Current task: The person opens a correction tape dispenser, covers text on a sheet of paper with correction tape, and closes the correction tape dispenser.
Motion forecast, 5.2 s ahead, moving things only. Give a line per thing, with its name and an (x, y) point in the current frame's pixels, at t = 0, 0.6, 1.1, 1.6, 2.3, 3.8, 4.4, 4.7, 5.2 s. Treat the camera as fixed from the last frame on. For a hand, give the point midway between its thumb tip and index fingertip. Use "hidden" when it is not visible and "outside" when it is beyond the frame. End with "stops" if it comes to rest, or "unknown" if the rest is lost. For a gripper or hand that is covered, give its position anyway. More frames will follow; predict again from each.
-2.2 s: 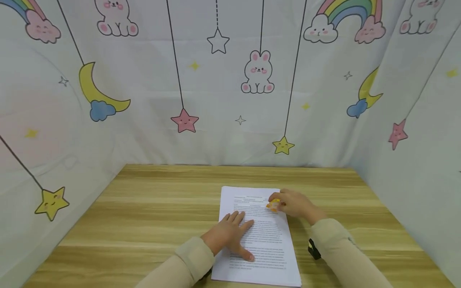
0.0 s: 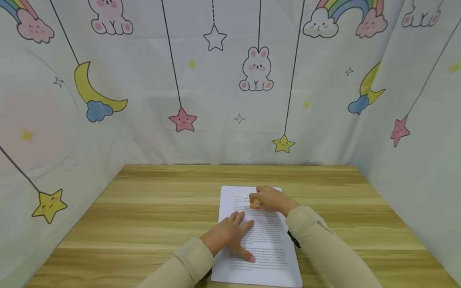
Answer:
orange correction tape dispenser: (256, 204) (261, 204) (267, 204) (272, 205) (275, 204) (245, 203) (240, 205) stops
right hand: (251, 203) (256, 203) (263, 203) (269, 202) (270, 201) (241, 200) (236, 202) stops

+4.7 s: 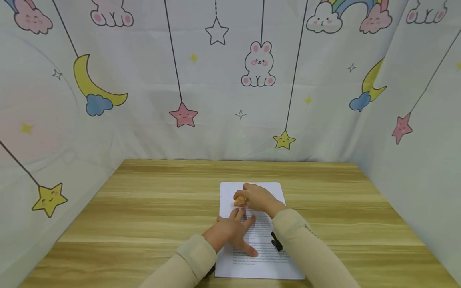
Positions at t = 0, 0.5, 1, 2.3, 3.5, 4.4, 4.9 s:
orange correction tape dispenser: (241, 201) (240, 202) (242, 203) (259, 202) (276, 202) (269, 203) (271, 204)
right hand: (237, 198) (236, 200) (237, 201) (254, 202) (272, 199) (264, 201) (267, 202)

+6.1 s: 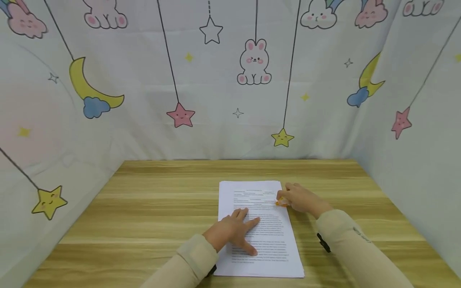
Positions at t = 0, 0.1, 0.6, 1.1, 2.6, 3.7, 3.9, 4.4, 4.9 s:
orange correction tape dispenser: (282, 202) (282, 202) (284, 202) (285, 197) (244, 202) (244, 203) (245, 203) (248, 203) (258, 203)
right hand: (278, 199) (278, 200) (280, 199) (279, 196) (240, 199) (241, 201) (242, 201) (244, 202) (254, 201)

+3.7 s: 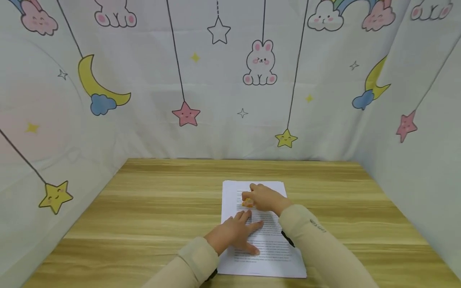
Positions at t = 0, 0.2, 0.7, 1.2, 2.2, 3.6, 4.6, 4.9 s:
orange correction tape dispenser: (248, 202) (248, 203) (252, 203) (262, 203) (270, 203) (281, 203) (286, 204) (287, 204)
right hand: (245, 200) (246, 201) (248, 201) (258, 201) (266, 201) (277, 201) (279, 203) (282, 203)

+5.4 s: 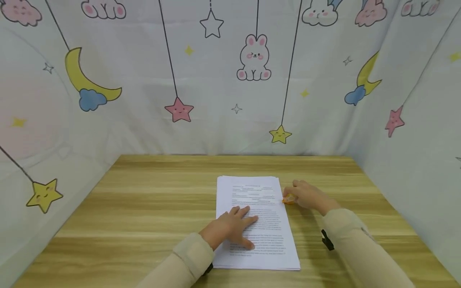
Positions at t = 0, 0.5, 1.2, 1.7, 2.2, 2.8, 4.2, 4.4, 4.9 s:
orange correction tape dispenser: (289, 199) (279, 195) (253, 199) (239, 200) (238, 200) (241, 201) (268, 203) (271, 203) (281, 203)
right hand: (285, 196) (274, 193) (248, 197) (234, 198) (233, 200) (236, 201) (264, 200) (268, 201) (275, 201)

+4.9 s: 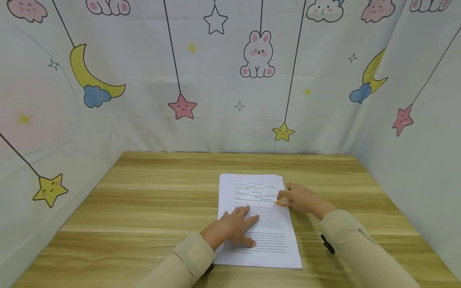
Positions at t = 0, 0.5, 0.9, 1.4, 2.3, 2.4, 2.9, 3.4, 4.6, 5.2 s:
orange correction tape dispenser: (283, 202) (288, 202) (291, 198) (291, 201) (264, 200) (258, 199) (242, 200) (243, 200) (244, 202) (252, 202)
right hand: (277, 200) (282, 200) (288, 196) (287, 198) (260, 198) (254, 196) (237, 197) (238, 197) (242, 201) (249, 201)

